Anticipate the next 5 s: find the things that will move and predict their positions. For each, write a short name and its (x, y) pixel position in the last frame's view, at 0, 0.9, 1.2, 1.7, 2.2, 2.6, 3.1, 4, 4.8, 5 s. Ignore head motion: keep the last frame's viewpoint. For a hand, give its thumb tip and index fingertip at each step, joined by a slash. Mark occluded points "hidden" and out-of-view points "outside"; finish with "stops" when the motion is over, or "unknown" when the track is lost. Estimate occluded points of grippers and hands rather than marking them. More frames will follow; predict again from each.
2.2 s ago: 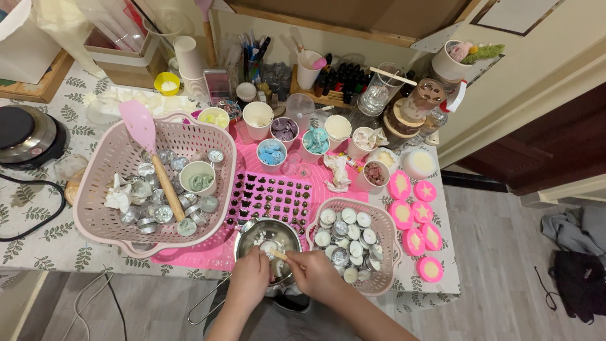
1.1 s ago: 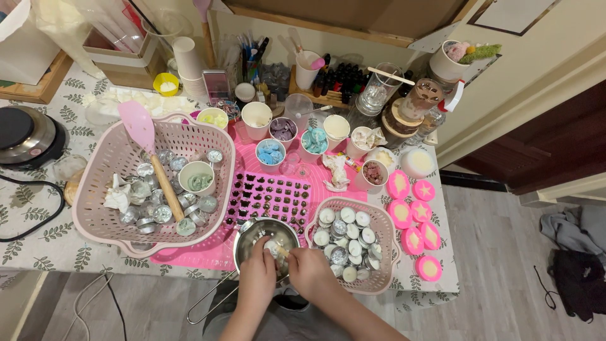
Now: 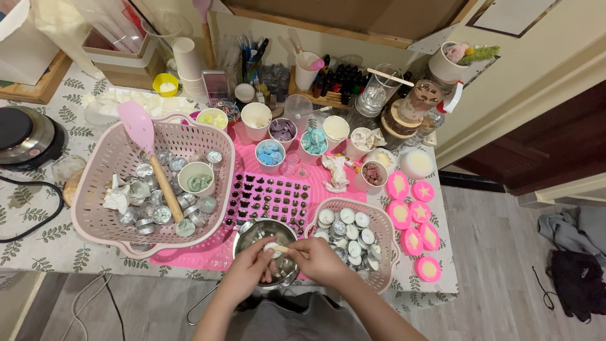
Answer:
wooden craft stick: (285, 250) (285, 248) (282, 251) (285, 240) (279, 249) (275, 251) (272, 255) (282, 246) (278, 252) (279, 246)
tealight in aluminium cup: (272, 249) (267, 254) (268, 251) (263, 244) (265, 248) hidden hidden hidden (258, 246) (260, 244)
left hand: (269, 250)/(277, 241) (271, 269)/(273, 237) (273, 270)/(270, 239) (267, 259)/(265, 231) (267, 261)/(267, 230) (263, 263)/(259, 247) (256, 261)/(257, 251) (259, 265)/(255, 249) (266, 267)/(265, 240) (266, 261)/(264, 235)
right hand: (289, 253)/(288, 253) (294, 254)/(288, 246) (292, 256)/(286, 249) (297, 244)/(297, 244) (287, 254)/(284, 250) (284, 255)/(280, 257) (281, 256)/(278, 256) (294, 248)/(288, 251) (286, 252)/(281, 255) (289, 247)/(281, 254)

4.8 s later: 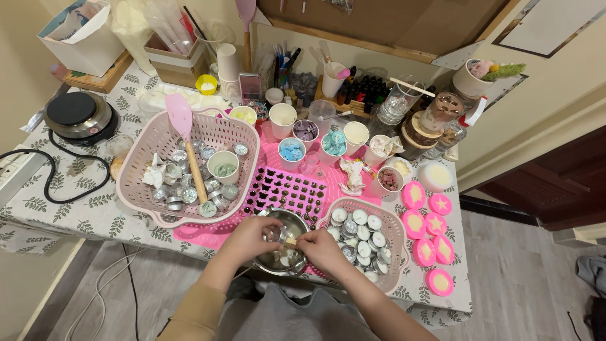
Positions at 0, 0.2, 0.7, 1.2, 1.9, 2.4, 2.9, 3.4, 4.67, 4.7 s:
wooden craft stick: (292, 242) (293, 236) (291, 243) (293, 250) (386, 249) (392, 252) (372, 232) (313, 224) (307, 243) (307, 243)
tealight in aluminium cup: (274, 233) (276, 232) (274, 238) (276, 234) (363, 239) (354, 232) stops
tealight in aluminium cup: hidden hidden hidden hidden hidden hidden (345, 222) (299, 229) (294, 241) (294, 241)
left hand: (279, 251)/(281, 228) (280, 247)/(280, 223) (276, 251)/(279, 228) (278, 249)/(280, 225) (363, 253)/(369, 228) (342, 219)/(353, 209) (341, 235)/(346, 211) (307, 242)/(304, 215) (286, 232)/(302, 232) (286, 232)/(302, 233)
right hand: (300, 243)/(294, 245) (302, 238)/(294, 243) (301, 245)/(294, 248) (303, 252)/(300, 253) (394, 258)/(385, 258) (399, 261)/(390, 260) (378, 241)/(368, 234) (324, 233)/(315, 235) (312, 247)/(312, 250) (312, 247)/(312, 249)

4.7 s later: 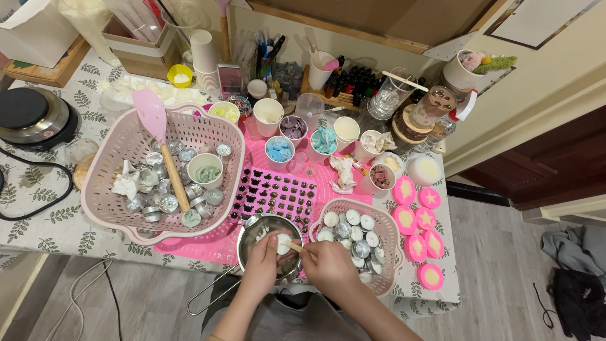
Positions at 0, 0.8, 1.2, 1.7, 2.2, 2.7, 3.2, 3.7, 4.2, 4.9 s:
tealight in aluminium cup: (282, 243) (276, 246) (275, 245) (276, 245) (276, 242) (276, 241) (276, 238) (277, 247) (275, 253) (278, 249)
left hand: (273, 235)/(290, 234) (267, 235)/(285, 235) (265, 235)/(282, 237) (269, 235)/(284, 239) (268, 234)/(285, 234) (266, 232)/(282, 233) (265, 222)/(281, 238) (275, 228)/(277, 251) (280, 235)/(278, 254) (282, 231)/(275, 247)
right hand: (302, 252)/(302, 254) (298, 254)/(292, 253) (297, 254)/(294, 254) (298, 252)/(295, 259) (300, 246)/(291, 256) (298, 247)/(289, 258) (293, 251)/(286, 256) (294, 256)/(291, 256) (294, 261)/(294, 257) (296, 247)/(292, 257)

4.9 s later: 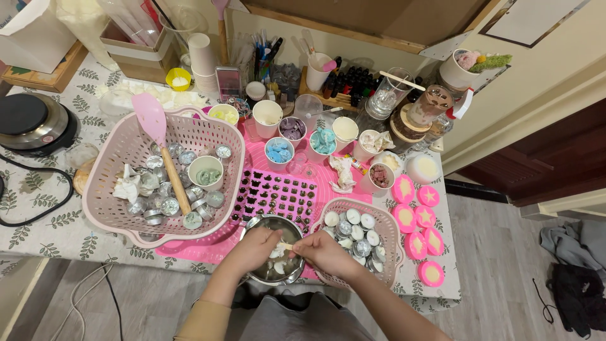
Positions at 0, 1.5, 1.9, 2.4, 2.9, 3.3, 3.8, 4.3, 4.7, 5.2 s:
wooden craft stick: (286, 246) (289, 241) (290, 238) (291, 238) (290, 236) (293, 238) (290, 244) (291, 242) (294, 233) (288, 239)
tealight in aluminium cup: (276, 250) (269, 237) (272, 236) (276, 237) (276, 236) (278, 236) (278, 238) (278, 236) (273, 236) (273, 231)
left hand: (281, 232)/(274, 248) (263, 232)/(276, 228) (268, 240)/(275, 224) (274, 243)/(279, 231) (276, 238)/(275, 235) (276, 239)/(277, 222) (270, 231)/(281, 229) (271, 232)/(275, 224) (269, 237)/(269, 222) (267, 230)/(265, 227)
right hand: (295, 248)/(291, 258) (298, 246)/(298, 239) (296, 243)/(300, 247) (293, 243)/(298, 247) (296, 242)/(300, 246) (298, 243)/(302, 244) (299, 249)/(299, 244) (304, 247)/(303, 242) (304, 240)/(307, 237) (296, 247)/(295, 243)

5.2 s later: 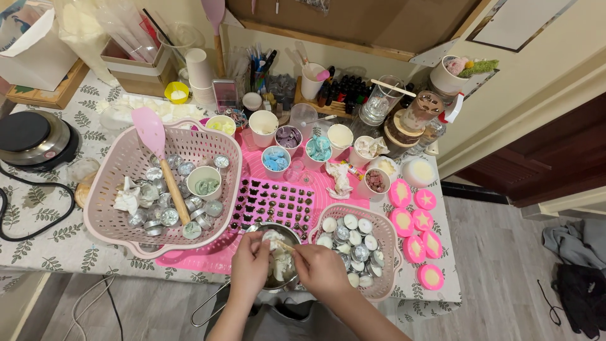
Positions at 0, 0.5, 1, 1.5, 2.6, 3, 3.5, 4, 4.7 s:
left hand: (265, 240)/(264, 237) (269, 242)/(264, 241) (269, 241)/(269, 245) (272, 247)/(273, 242) (273, 247)/(273, 244) (269, 248)/(271, 246) (267, 245)/(272, 247) (263, 243)/(273, 247) (277, 260)/(277, 230)
right hand: (294, 255)/(293, 252) (296, 250)/(297, 248) (295, 256)/(296, 254) (296, 258)/(297, 263) (295, 260)/(294, 263) (292, 263)/(292, 267) (291, 262)/(289, 262) (292, 260)/(287, 258) (294, 253)/(291, 251)

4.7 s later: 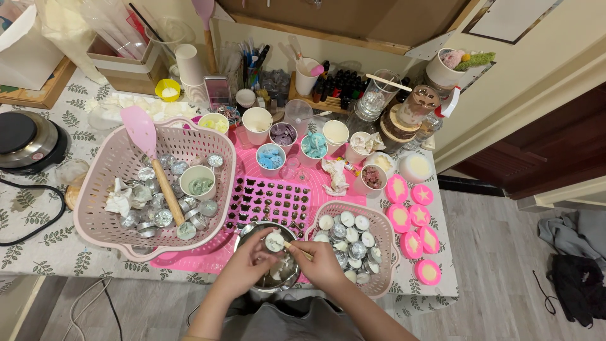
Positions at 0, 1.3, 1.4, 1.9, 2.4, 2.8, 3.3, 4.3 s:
wooden craft stick: (292, 247) (278, 248) (277, 251) (282, 250) (277, 249) (273, 246) stops
left hand: (274, 257)/(275, 227) (268, 262)/(270, 236) (268, 263)/(271, 237) (264, 262)/(273, 237) (266, 259)/(271, 235) (257, 252)/(265, 244) (253, 256)/(259, 252) (268, 260)/(266, 233)
right hand: (291, 250)/(289, 248) (288, 253)/(282, 260) (288, 252)/(283, 262) (296, 252)/(291, 257) (285, 250)/(281, 256) (277, 246)/(278, 248) (276, 248)/(279, 247) (285, 245)/(285, 246)

